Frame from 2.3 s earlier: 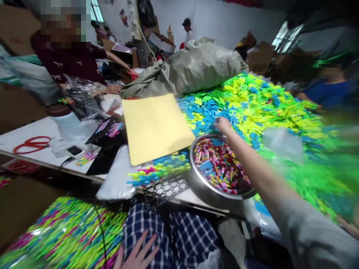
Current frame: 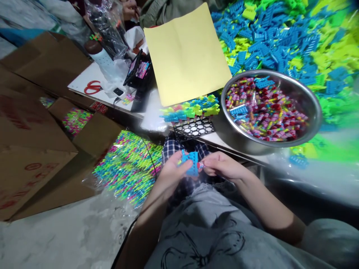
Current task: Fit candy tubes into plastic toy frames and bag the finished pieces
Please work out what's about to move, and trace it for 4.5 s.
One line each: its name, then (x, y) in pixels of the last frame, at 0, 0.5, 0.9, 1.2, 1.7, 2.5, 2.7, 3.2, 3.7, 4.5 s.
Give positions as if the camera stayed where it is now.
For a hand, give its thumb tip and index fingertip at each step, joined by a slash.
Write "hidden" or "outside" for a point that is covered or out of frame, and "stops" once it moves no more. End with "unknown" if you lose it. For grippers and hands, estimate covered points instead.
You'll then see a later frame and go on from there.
blue plastic toy frame: (190, 162) (194, 165) (193, 166) (189, 168) (185, 169) (198, 129) (208, 118) (203, 116) (202, 117) hidden
pink candy tube with red cap: (201, 165) (206, 167) (204, 169) (204, 171) (197, 172) (206, 142) (209, 130) (205, 125) (205, 126) hidden
left hand: (196, 160)/(192, 157) (199, 163)/(194, 161) (198, 167)/(192, 164) (193, 167)/(190, 164) (188, 168)/(187, 166) (165, 142)/(173, 145) (174, 140)/(180, 146) (178, 147)/(184, 150) stops
right hand: (204, 163)/(212, 174) (208, 167)/(204, 172) (205, 169)/(201, 173) (202, 176)/(192, 160) (195, 176)/(188, 162) (201, 143)/(201, 141) (205, 128)/(207, 126) (203, 122)/(203, 121) (201, 123)/(201, 122) (201, 123)/(200, 124)

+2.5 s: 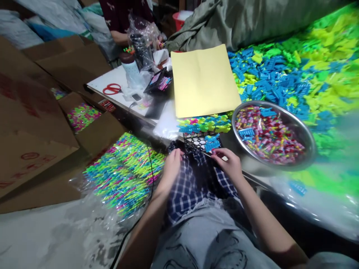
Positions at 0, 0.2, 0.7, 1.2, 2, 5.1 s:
blue plastic toy frame: (212, 143) (221, 134) (215, 131) (214, 132) hidden hidden
pink candy tube with red cap: (219, 155) (220, 144) (216, 139) (216, 141) hidden hidden
left hand: (179, 150)/(185, 154) (185, 149)/(189, 156) (186, 157)/(191, 161) stops
right hand: (214, 156)/(213, 153) (218, 142)/(218, 141) (215, 136)/(214, 136) (213, 137)/(213, 137) (214, 138)/(212, 138) (282, 112)/(279, 110)

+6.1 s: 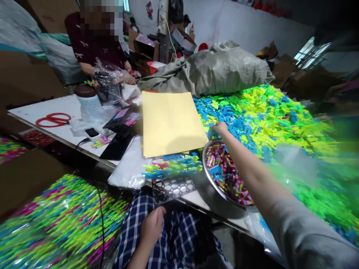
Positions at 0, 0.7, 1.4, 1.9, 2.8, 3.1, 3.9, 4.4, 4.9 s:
blue plastic toy frame: hidden (171, 237) (190, 249) (201, 252) (184, 246) (185, 260) (172, 263) (176, 268) outside
pink candy tube with red cap: hidden (199, 222) (199, 243) (206, 242) (221, 246) (199, 246) (189, 256) (195, 264) outside
left hand: (161, 210)/(165, 213) (171, 238)/(164, 231) (180, 266)/(188, 263) (189, 266)/(204, 260) (179, 264)/(191, 256) outside (175, 263)/(168, 259) (179, 265)/(174, 265) (183, 267)/outside
right hand: (213, 125)/(215, 127) (194, 233)/(190, 221) (202, 242)/(197, 253) (208, 236)/(216, 256) (223, 240)/(219, 261) (196, 259)/(194, 262) (192, 262)/(186, 259) outside/(187, 266) outside

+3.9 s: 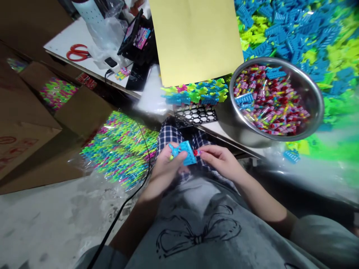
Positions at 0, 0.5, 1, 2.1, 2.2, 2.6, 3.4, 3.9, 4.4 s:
blue plastic toy frame: (185, 153) (187, 156) (190, 159) (188, 160) (189, 159) (189, 163) (190, 197) (191, 210) (192, 211)
pink candy tube with red cap: (198, 152) (202, 155) (203, 159) (199, 158) (200, 158) (202, 164) (203, 196) (204, 214) (207, 215)
left hand: (186, 152)/(181, 151) (189, 154)/(187, 156) (192, 156)/(188, 160) (190, 156)/(190, 155) (191, 156)/(191, 154) (192, 161)/(190, 160) (195, 194)/(190, 194) (198, 221)/(191, 211) (200, 223)/(195, 212)
right hand: (200, 155)/(196, 154) (200, 159)/(195, 155) (203, 160)/(197, 160) (199, 161)/(193, 159) (201, 161)/(194, 158) (204, 168)/(195, 162) (201, 201)/(197, 202) (200, 217)/(200, 220) (203, 220)/(203, 223)

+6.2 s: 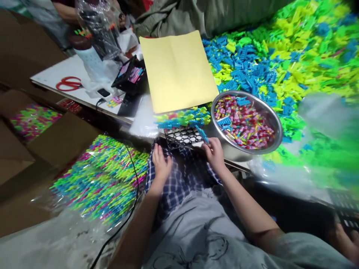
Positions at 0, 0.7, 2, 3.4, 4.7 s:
blue plastic toy frame: (202, 134) (192, 128) hidden hidden hidden
pink candy tube with red cap: (209, 146) (193, 138) hidden hidden hidden
blue plastic toy frame: (224, 123) (224, 123) (224, 123) (233, 136) (198, 163)
pink candy tube with red cap: hidden hidden hidden (251, 129) (218, 161)
left hand: (169, 157)/(160, 146) (165, 157)/(149, 149) (159, 156)/(142, 148) (172, 160)/(167, 150) (197, 159)/(188, 151)
right hand: (204, 145)/(203, 142) (189, 134)/(190, 134) (208, 132)/(204, 129) (239, 129)/(244, 129) (213, 156)/(216, 159)

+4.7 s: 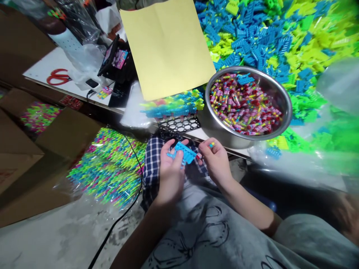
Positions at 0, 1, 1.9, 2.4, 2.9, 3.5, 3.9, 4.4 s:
blue plastic toy frame: (183, 153) (189, 156) (188, 161) (183, 171) (187, 173) (194, 173) (193, 169) (178, 160)
pink candy tube with red cap: (205, 151) (207, 152) (202, 156) (202, 175) (203, 175) (207, 168) (207, 162) (195, 155)
left hand: (181, 150)/(173, 141) (189, 151)/(185, 149) (186, 153)/(186, 154) (183, 158)/(184, 163) (188, 159)/(188, 165) (193, 158)/(194, 164) (191, 156)/(192, 162) (163, 150)/(178, 157)
right hand: (200, 145)/(204, 149) (202, 143)/(204, 149) (200, 150)/(201, 155) (197, 174)/(184, 161) (201, 167)/(190, 168) (204, 159)/(196, 166) (201, 155)/(194, 161) (194, 158)/(191, 155)

